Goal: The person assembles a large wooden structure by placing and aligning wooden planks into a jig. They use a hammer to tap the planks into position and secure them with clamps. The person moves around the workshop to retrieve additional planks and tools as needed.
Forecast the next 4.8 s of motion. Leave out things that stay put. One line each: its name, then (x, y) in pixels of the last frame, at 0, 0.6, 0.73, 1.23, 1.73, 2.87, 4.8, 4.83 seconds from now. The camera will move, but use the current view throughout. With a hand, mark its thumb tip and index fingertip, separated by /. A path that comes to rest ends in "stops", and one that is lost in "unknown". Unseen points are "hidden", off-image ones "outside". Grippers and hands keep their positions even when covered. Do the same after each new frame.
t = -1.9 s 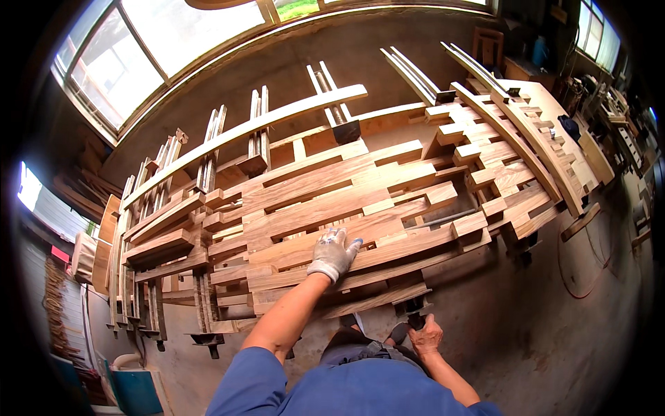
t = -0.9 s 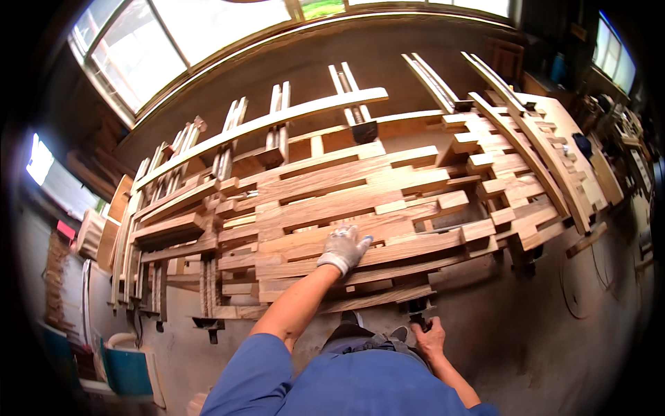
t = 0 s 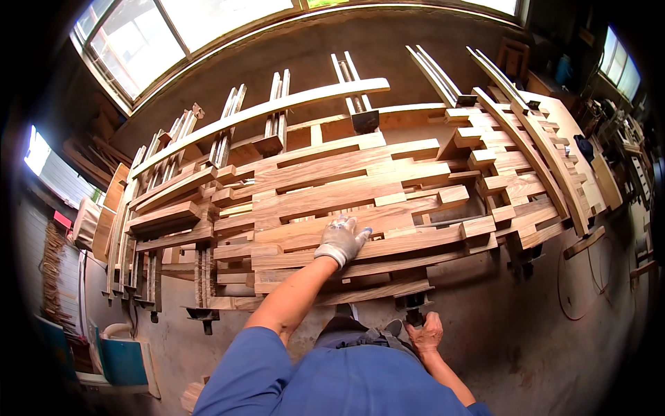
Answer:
right hand: (410, 319)/(423, 319) (416, 316)/(416, 323) (427, 313)/(409, 323) (427, 312)/(406, 325) (419, 315)/(410, 322) (420, 315)/(408, 325) (416, 313)/(400, 324) (419, 312)/(395, 324)

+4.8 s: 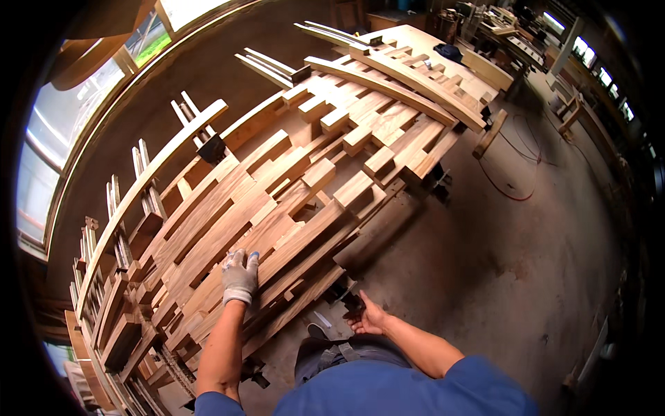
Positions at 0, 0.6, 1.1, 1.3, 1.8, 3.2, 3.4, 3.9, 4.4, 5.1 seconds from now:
short wooden lever handle: (490, 133) (490, 133) (490, 133) (490, 133) (490, 133) (491, 137) (501, 146) (499, 249) (471, 278) (427, 283)
metal bar clamp with screw end: (345, 293) (349, 292) (336, 291) (336, 291) (340, 294) (333, 308) (338, 301) (343, 297) (340, 294) (340, 292)
left hand: (255, 255)/(243, 253) (259, 249)/(248, 247) (335, 326)/(325, 324) (345, 309)/(339, 316) (355, 299)/(344, 314) (326, 325)/(325, 330) (343, 312)/(333, 317) (336, 309)/(345, 308) (343, 305)/(348, 302) (358, 316)/(362, 316)
right hand: (360, 291)/(347, 314) (363, 289)/(350, 311) (407, 284)/(409, 289) (439, 268)/(441, 272) (483, 253)/(484, 258) (485, 135)/(488, 148) (494, 144)/(495, 157) (491, 261)/(499, 265) (464, 291)/(470, 282) (402, 303)/(408, 284)

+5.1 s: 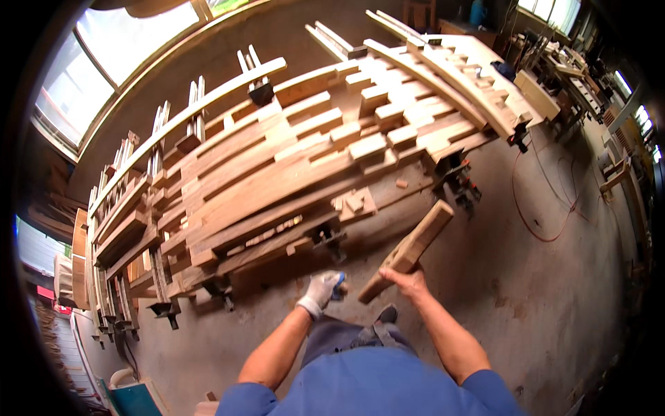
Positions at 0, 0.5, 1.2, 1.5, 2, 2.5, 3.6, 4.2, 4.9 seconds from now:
short wooden lever handle: (408, 251) (349, 258) (355, 257) (354, 260) (344, 247) (359, 266) (324, 242) (334, 252) (332, 242)
metal bar clamp with screw end: (329, 238) (329, 238) (329, 238) (329, 238) (328, 239) (349, 246) (323, 237) (336, 241) (326, 234)
left hand: (339, 274)/(344, 276) (273, 239)/(263, 208) (278, 248)/(267, 213) unknown
right hand: (383, 270)/(396, 257) (352, 257)/(364, 258) (340, 268)/(370, 263) (337, 271)/(367, 266) (331, 260)/(356, 253) (315, 323)/(323, 318) (425, 225)/(392, 216) (424, 233)/(399, 221) (421, 222)/(390, 212)

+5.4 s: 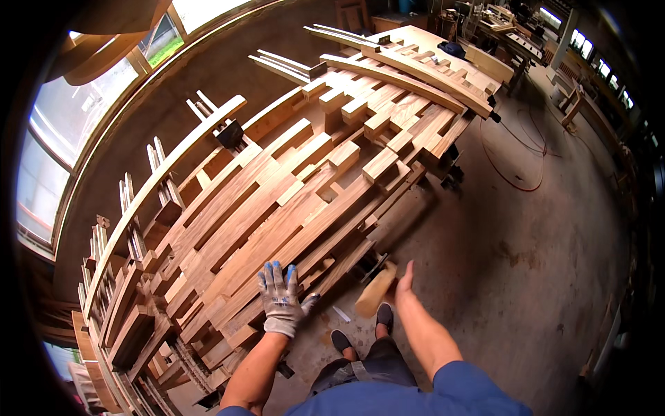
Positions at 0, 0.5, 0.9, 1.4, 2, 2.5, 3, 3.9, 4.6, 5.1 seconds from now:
short wooden lever handle: (376, 288) (371, 287) (405, 267) (399, 272) (326, 370) (304, 373) (286, 372) (302, 364) (301, 365) (315, 368)
metal bar clamp with screw end: (369, 265) (361, 273) (384, 256) stops
metal bar clamp with screw end: (279, 362) (279, 362) (279, 362) (279, 362) (279, 362) (279, 362) (271, 358) (288, 351) (290, 346) (296, 346)
left hand: (315, 297)/(292, 266) (321, 295)/(297, 263) (276, 290)/(251, 263) (269, 293)/(245, 272) (270, 296)/(248, 268) (260, 303)/(241, 275) unknown
right hand: (411, 257)/(380, 263) (349, 314)/(338, 315) (413, 258)/(392, 259) (415, 233)/(413, 237) (346, 348)/(345, 345) (309, 360)/(316, 355) (272, 368)/(285, 359) (339, 343)/(333, 330) (349, 335)/(324, 327) (330, 359)/(300, 355)

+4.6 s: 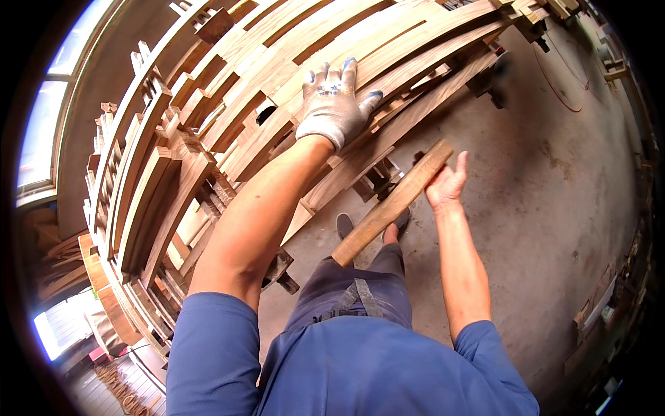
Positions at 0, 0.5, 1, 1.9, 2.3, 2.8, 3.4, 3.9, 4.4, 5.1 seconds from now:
short wooden lever handle: (394, 204) (405, 211) (398, 201) (387, 213) (399, 199) (403, 208) (410, 199) (397, 203) (409, 203) (404, 210)
right hand: (465, 157)/(426, 151) (427, 196)/(383, 195) (409, 217)/(351, 229) (452, 162)/(416, 160) (399, 218)/(345, 233) (496, 186)/(428, 182) (503, 163)/(436, 159) (479, 156)/(438, 148) (414, 198)/(372, 201) (430, 194)/(387, 192)

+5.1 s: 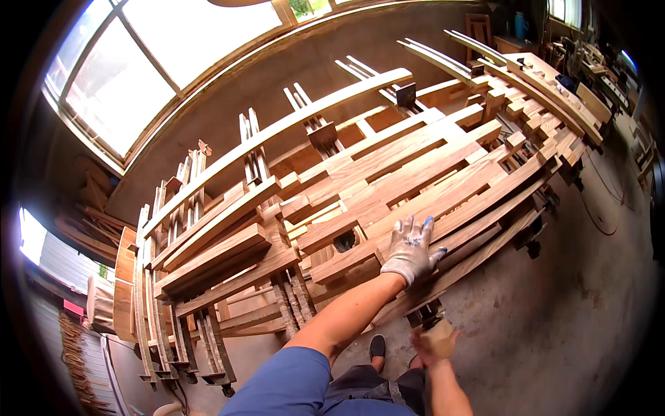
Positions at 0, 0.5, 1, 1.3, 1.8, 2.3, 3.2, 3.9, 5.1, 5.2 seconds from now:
short wooden lever handle: (437, 339) (434, 331) (442, 324) (421, 344) (450, 328) (450, 328) (450, 328) hidden hidden hidden
long wooden plank with end blocks: (468, 213) (468, 213) (468, 213) (468, 213) (468, 213) (468, 213) (467, 211) (437, 21) (381, 132) (382, 131)
right hand: (462, 328)/(427, 323) (457, 340)/(408, 343) (506, 309)/(480, 299) (466, 342)/(429, 347) (437, 376)/(424, 367) (508, 293)/(499, 291) (503, 199)/(502, 181) (447, 46)/(443, 38) (400, 128)/(389, 124) (401, 128)/(389, 125)

